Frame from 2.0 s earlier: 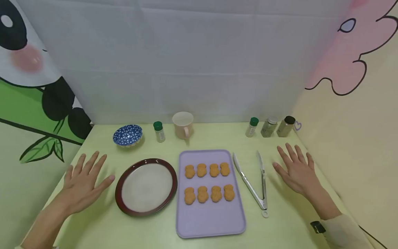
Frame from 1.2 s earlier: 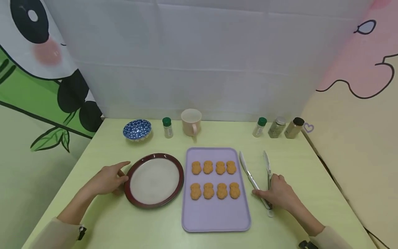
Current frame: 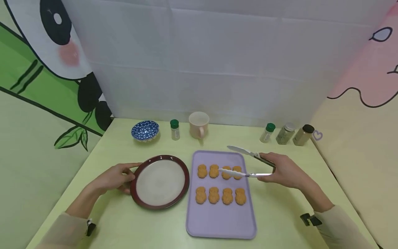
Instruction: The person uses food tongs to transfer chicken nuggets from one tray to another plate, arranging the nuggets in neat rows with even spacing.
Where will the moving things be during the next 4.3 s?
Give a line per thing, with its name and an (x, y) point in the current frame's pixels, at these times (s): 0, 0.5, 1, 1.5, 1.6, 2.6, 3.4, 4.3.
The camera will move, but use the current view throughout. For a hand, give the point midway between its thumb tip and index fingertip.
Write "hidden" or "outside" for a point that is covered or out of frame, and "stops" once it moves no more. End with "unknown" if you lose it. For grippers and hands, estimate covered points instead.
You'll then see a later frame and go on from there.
metal food tongs: (254, 165) (229, 167) (226, 165) (187, 160) (181, 163) (188, 163) (239, 169) (188, 164)
chicken nugget: (202, 172) (202, 172) (201, 168) (161, 162) (155, 165) (148, 170) stops
chicken nugget: (214, 171) (214, 171) (214, 171) (214, 171) (214, 171) hidden (214, 171) (164, 168)
right hand: (252, 166) (226, 166) (225, 163) (185, 160) (178, 162) (188, 162) (238, 167) (187, 163)

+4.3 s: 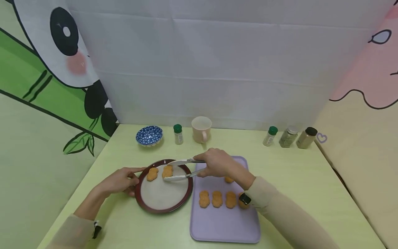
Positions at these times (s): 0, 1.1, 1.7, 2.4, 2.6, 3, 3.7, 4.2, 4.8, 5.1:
metal food tongs: (191, 168) (231, 166) (254, 173) (214, 165) (200, 168) (194, 170) (239, 159) (265, 172) (241, 166) (210, 166)
chicken nugget: (229, 180) (229, 180) (230, 176) (189, 168) (178, 171) (172, 174) stops
chicken nugget: (240, 176) (240, 176) (240, 176) (240, 176) (240, 176) (240, 176) (240, 176) (242, 176) (216, 168) (187, 170)
right hand: (190, 167) (231, 165) (254, 171) (214, 165) (202, 167) (194, 169) (239, 159) (265, 171) (242, 166) (211, 166)

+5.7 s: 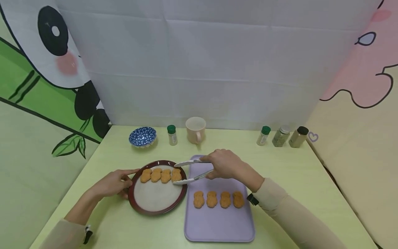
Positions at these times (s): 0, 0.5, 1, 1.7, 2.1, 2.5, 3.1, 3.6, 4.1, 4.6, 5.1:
metal food tongs: (198, 170) (220, 181) (223, 193) (172, 185) (161, 187) (164, 186) (234, 190) (237, 194) (211, 179) (175, 185) (178, 184)
chicken nugget: (198, 199) (198, 199) (198, 199) (148, 190) (139, 191) stops
chicken nugget: (211, 199) (211, 199) (211, 199) (211, 199) (211, 199) (211, 199) (211, 199) (211, 197) (184, 182) (153, 189) (151, 190)
right hand: (198, 169) (220, 179) (225, 191) (175, 183) (163, 185) (167, 185) (235, 188) (240, 192) (213, 180) (177, 184) (181, 183)

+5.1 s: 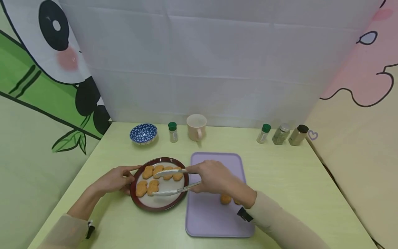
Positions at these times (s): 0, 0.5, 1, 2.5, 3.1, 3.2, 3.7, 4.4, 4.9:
metal food tongs: (180, 181) (242, 185) (250, 191) (184, 184) (247, 181) (256, 185) (264, 192) (205, 179) (196, 184)
chicken nugget: (226, 199) (226, 199) (226, 194) (164, 189) stops
chicken nugget: (237, 202) (237, 202) (237, 202) (237, 202) (237, 202) (237, 202) (239, 194) (181, 183) (175, 189)
right hand: (183, 180) (243, 183) (252, 190) (186, 183) (248, 180) (257, 183) (266, 190) (208, 179) (199, 184)

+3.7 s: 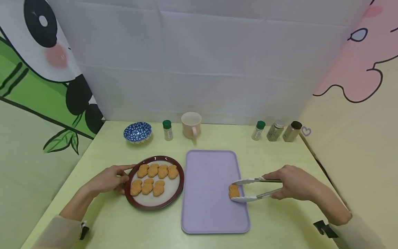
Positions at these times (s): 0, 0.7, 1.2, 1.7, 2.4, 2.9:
metal food tongs: (259, 188) (201, 177) (191, 182) (201, 175) (269, 162) (268, 171)
chicken nugget: (234, 192) (176, 182) (170, 187) stops
right hand: (261, 187) (203, 177) (194, 182) (204, 175) (264, 163) (264, 173)

